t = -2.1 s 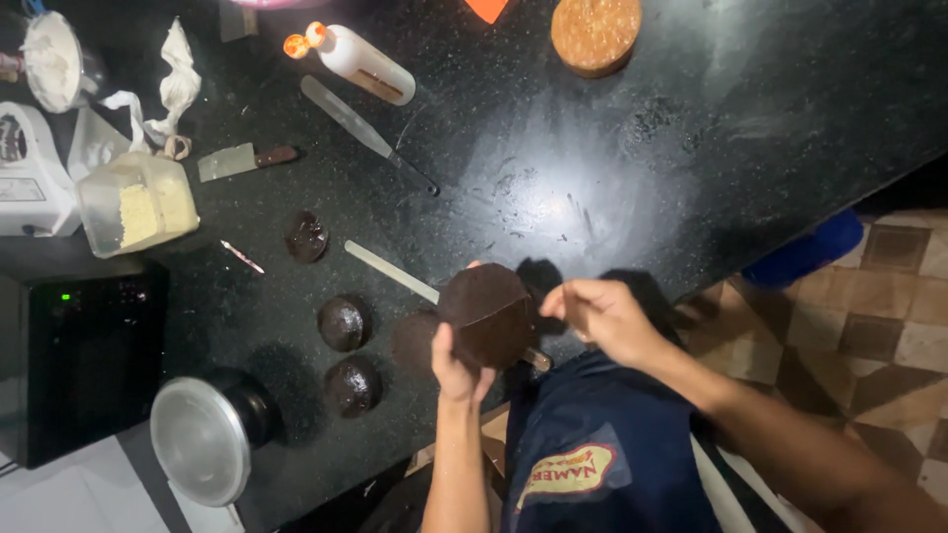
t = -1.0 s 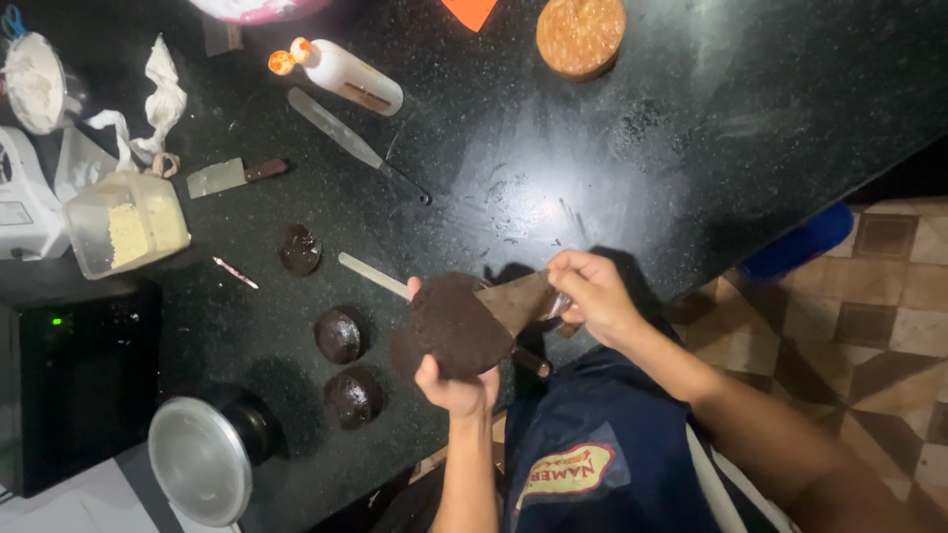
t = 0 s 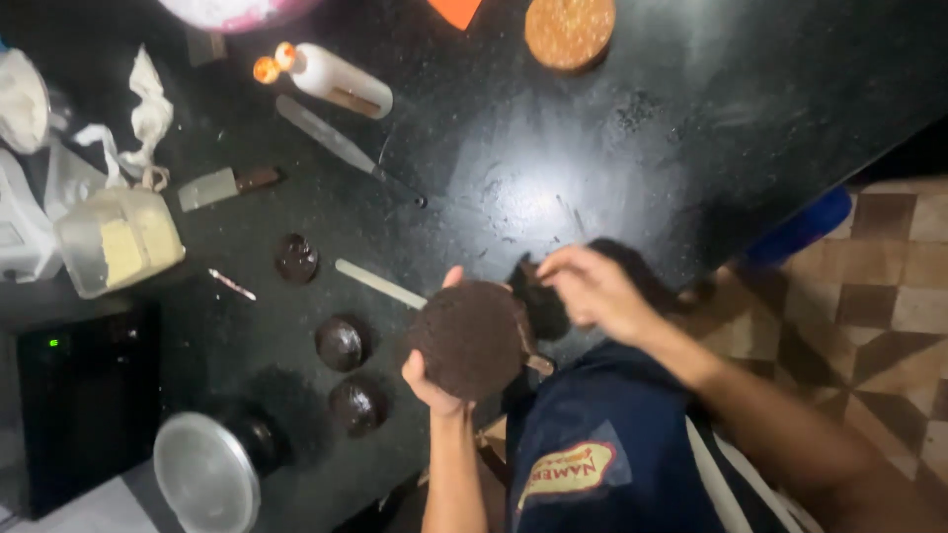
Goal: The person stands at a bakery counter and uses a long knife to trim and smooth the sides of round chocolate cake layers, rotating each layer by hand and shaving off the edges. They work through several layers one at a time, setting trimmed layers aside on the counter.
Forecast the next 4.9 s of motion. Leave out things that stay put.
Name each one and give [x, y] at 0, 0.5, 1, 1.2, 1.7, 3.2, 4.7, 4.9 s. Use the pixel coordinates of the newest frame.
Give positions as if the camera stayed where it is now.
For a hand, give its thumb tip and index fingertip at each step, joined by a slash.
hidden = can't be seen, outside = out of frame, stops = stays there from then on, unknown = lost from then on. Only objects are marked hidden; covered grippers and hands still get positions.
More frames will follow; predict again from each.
round chocolate cake: [468, 339] [407, 328] [440, 321] [440, 327] [429, 326] [428, 360] [464, 286] [441, 313]
brown baking paper liner: [533, 281] [547, 309] [530, 364] [530, 365] [530, 361] hidden hidden hidden
left hand: [412, 349]/[457, 271] [351, 349]/[392, 278] [384, 350]/[402, 267] [402, 366]/[396, 276] [403, 369]/[377, 300] [402, 385]/[389, 340] [421, 311]/[478, 279] [384, 308]/[448, 268]
right hand: [563, 271]/[550, 271] [542, 300]/[548, 308] [498, 342]/[499, 353] [500, 337]/[501, 347] [515, 333]/[515, 341] [522, 322]/[517, 308] [664, 371]/[660, 352] [676, 366]/[690, 367]

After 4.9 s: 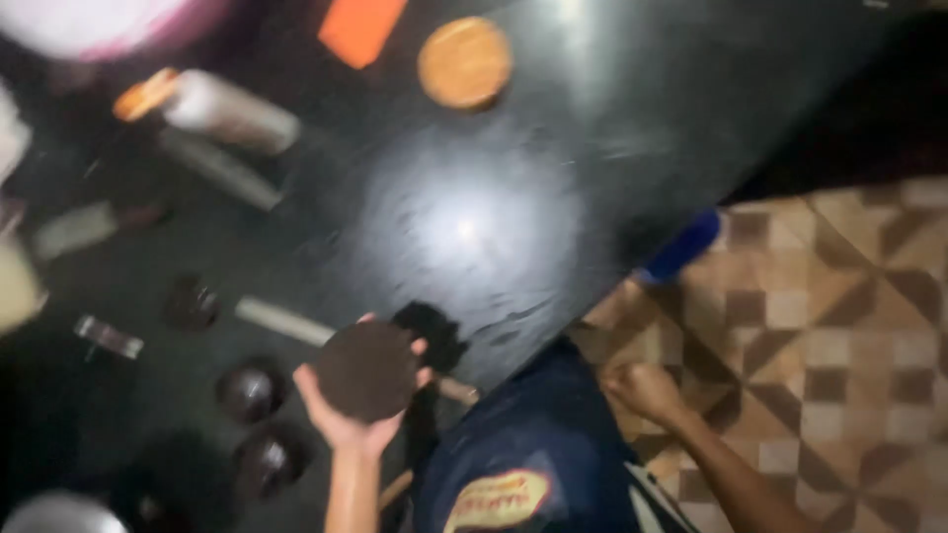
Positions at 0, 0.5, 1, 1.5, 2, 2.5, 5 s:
long cake knife: [304, 329] [271, 398] [330, 424] [309, 470] [476, 425] [477, 395] [469, 447]
round chocolate cake: [366, 370] [307, 448] [337, 476] [415, 455] [410, 328] [436, 327] hidden
left hand: [300, 375]/[370, 324] [314, 481]/[271, 430] [318, 475]/[307, 450] [375, 428]/[392, 411] [401, 361]/[372, 338] [428, 320]/[397, 306] unknown
right hand: [600, 395]/[613, 394] [416, 399]/[390, 370] [441, 443]/[450, 434] [413, 472]/[428, 448] [537, 423]/[539, 415] [517, 417]/[516, 376] [512, 463]/[501, 425]

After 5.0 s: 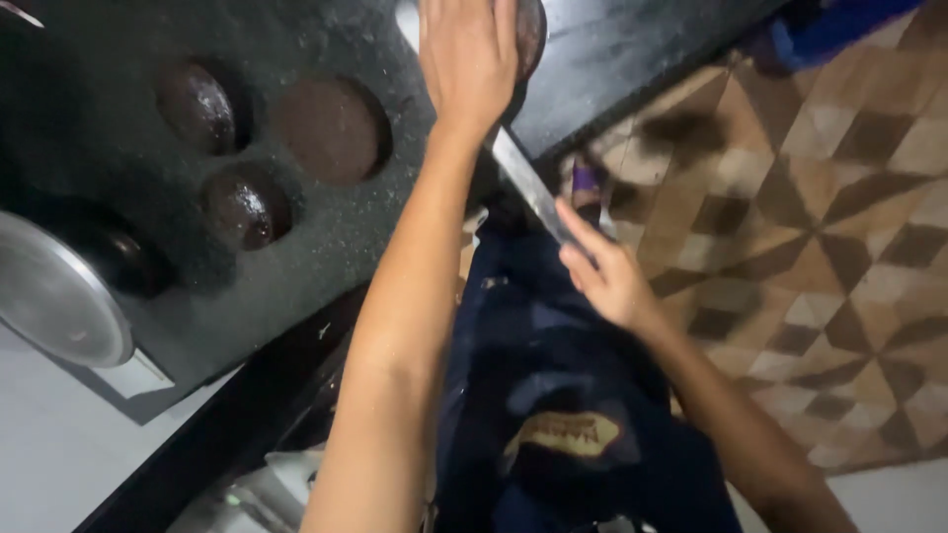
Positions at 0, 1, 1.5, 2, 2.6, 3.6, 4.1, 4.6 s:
long cake knife: [526, 178] [565, 63] [569, 118] [547, 140] [547, 144] [508, 142] [505, 158] [495, 179]
round chocolate cake: hidden [486, 49] [501, 46] [494, 37] [499, 30] hidden hidden [494, 52]
right hand: [561, 245]/[556, 194] [577, 159]/[587, 93] [590, 226]/[599, 168] [563, 235]/[574, 182] [575, 240]/[580, 186] [528, 219]/[531, 163] [519, 217]/[519, 161] [520, 246]/[516, 193]

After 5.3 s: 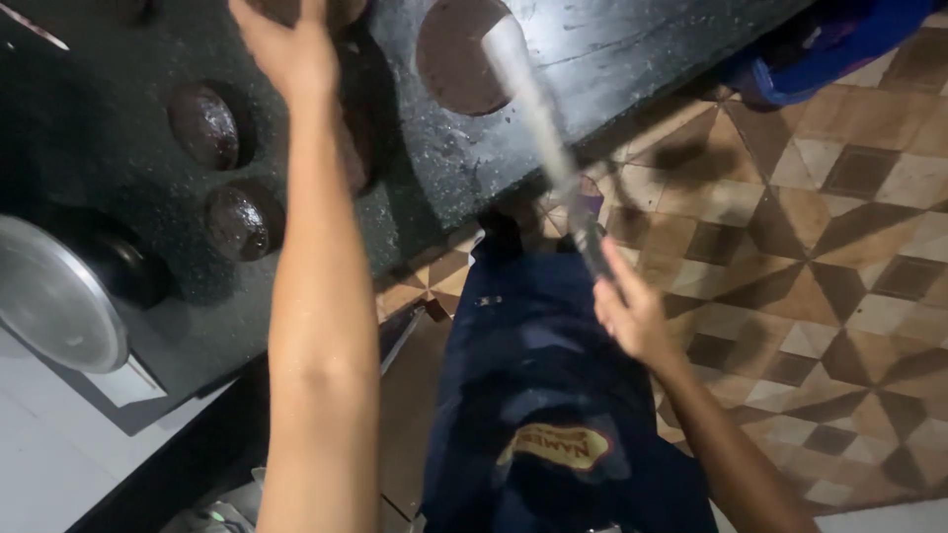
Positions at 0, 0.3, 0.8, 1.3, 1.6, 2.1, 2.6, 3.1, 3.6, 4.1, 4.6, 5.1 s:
long cake knife: [551, 148] [562, 92] [547, 118] [530, 137] [535, 105] [536, 156] [516, 158] [504, 168] [497, 176] [498, 229] [534, 252] [532, 234]
round chocolate cake: [467, 53] [474, 51] [475, 68] [475, 65] [467, 50] [473, 63] [477, 65] [477, 70] [475, 57] [468, 65] [468, 65] [456, 82]
thin chocolate cake layer: [304, 9] [283, 2] [283, 2] [283, 2] [283, 2] [283, 2] [283, 2] [283, 2] [283, 2] [283, 2] [400, 7] [444, 71]
left hand: outside [492, 40]/outside [497, 38]/outside [490, 28]/[471, 6] [475, 34]/outside [471, 37]/[446, 3] [471, 33]/[456, 13] [460, 41]/[453, 40] [460, 33]/[447, 13] [393, 7]/outside outside [491, 97]/[471, 20]
right hand: [601, 287]/[608, 241] [582, 188]/[592, 132] [567, 221]/[577, 166] [544, 228]/[555, 175] [560, 195]/[568, 138] [570, 267]/[574, 217] [547, 251]/[551, 201] [537, 247]/[535, 196] [527, 248]/[524, 196] [566, 333]/[567, 286] [556, 336]/[562, 338] [539, 333]/[545, 338]

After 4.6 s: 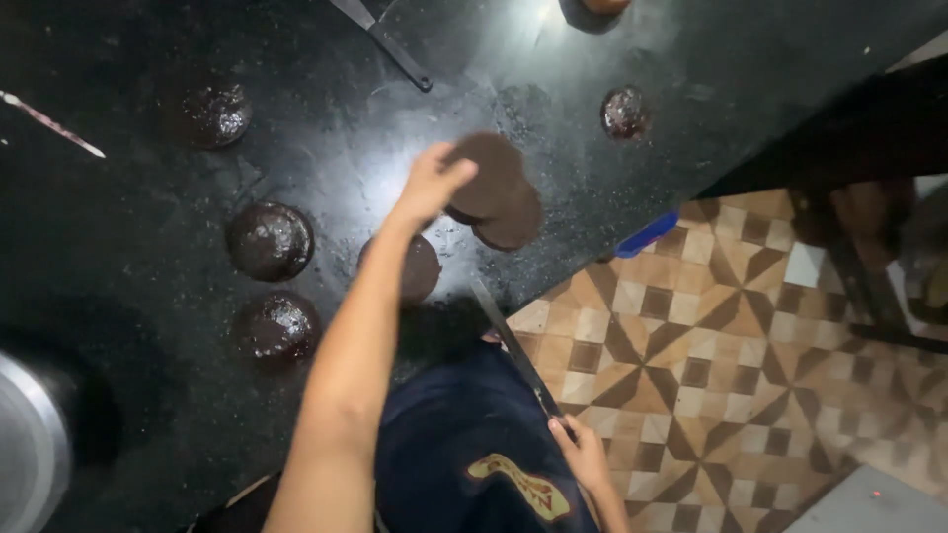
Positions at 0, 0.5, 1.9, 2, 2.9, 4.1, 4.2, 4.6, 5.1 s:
long cake knife: [518, 355] [514, 340] [520, 330] [555, 293] [500, 273] [479, 318] [478, 330] [465, 339] [445, 359]
round chocolate cake: [508, 216] [515, 224] [491, 120] stops
round chocolate cake: [403, 268] [403, 268] [358, 320] [432, 289] [464, 269] stops
thin chocolate cake layer: [483, 175] [511, 217] [478, 107] stops
left hand: [472, 169]/[470, 151] [520, 235]/[503, 188] [368, 329]/[331, 306] [432, 328]/[434, 290] [459, 252]/[439, 221] [453, 248]/[432, 217] [451, 248]/[430, 217] [447, 248]/[429, 219] [486, 304]/[456, 237]
right hand: [551, 423]/[551, 427] [536, 424]/[536, 431] [524, 359]/[526, 370] [558, 336]/[563, 351] [522, 346]/[520, 307] [506, 387]/[505, 349] [509, 398]/[505, 361] [495, 397]/[488, 362] [486, 402]/[473, 364]

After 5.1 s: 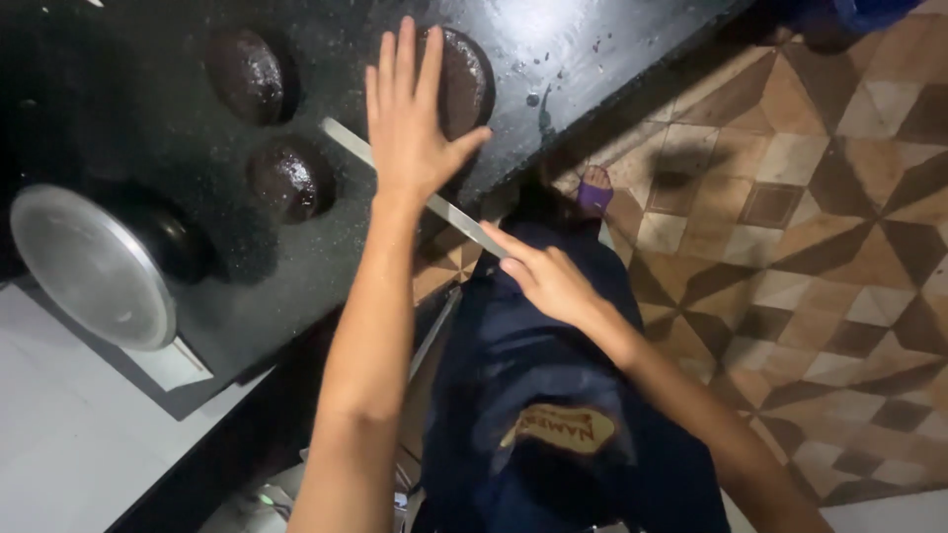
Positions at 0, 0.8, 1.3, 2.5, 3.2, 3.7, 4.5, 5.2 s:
long cake knife: [444, 210] [509, 97] [509, 142] [436, 204] [561, 213] [563, 225] [576, 178] [517, 128]
round chocolate cake: [447, 84] [448, 86] [445, 84] [437, 102] [437, 102] [433, 103] outside outside
glossy domed chocolate cake: [252, 76] [252, 76] [252, 76] [252, 76] [252, 76] [252, 76] [252, 76] [416, 114]
thin chocolate cake layer: hidden outside outside outside [423, 80] [425, 91] outside outside
left hand: [494, 134]/[424, 33] [463, 68]/[415, 8] [458, 65]/[415, 8] [415, 41]/outside [409, 68]/[408, 32] [424, 87]/[389, 20] outside [442, 113]/[407, 65]
right hand: [502, 263]/[483, 217] [545, 188]/[545, 132] [544, 237]/[544, 190] [509, 264]/[494, 225] [612, 278]/[623, 271] [602, 285]/[612, 290] [610, 257]/[621, 270] [553, 221]/[554, 160]

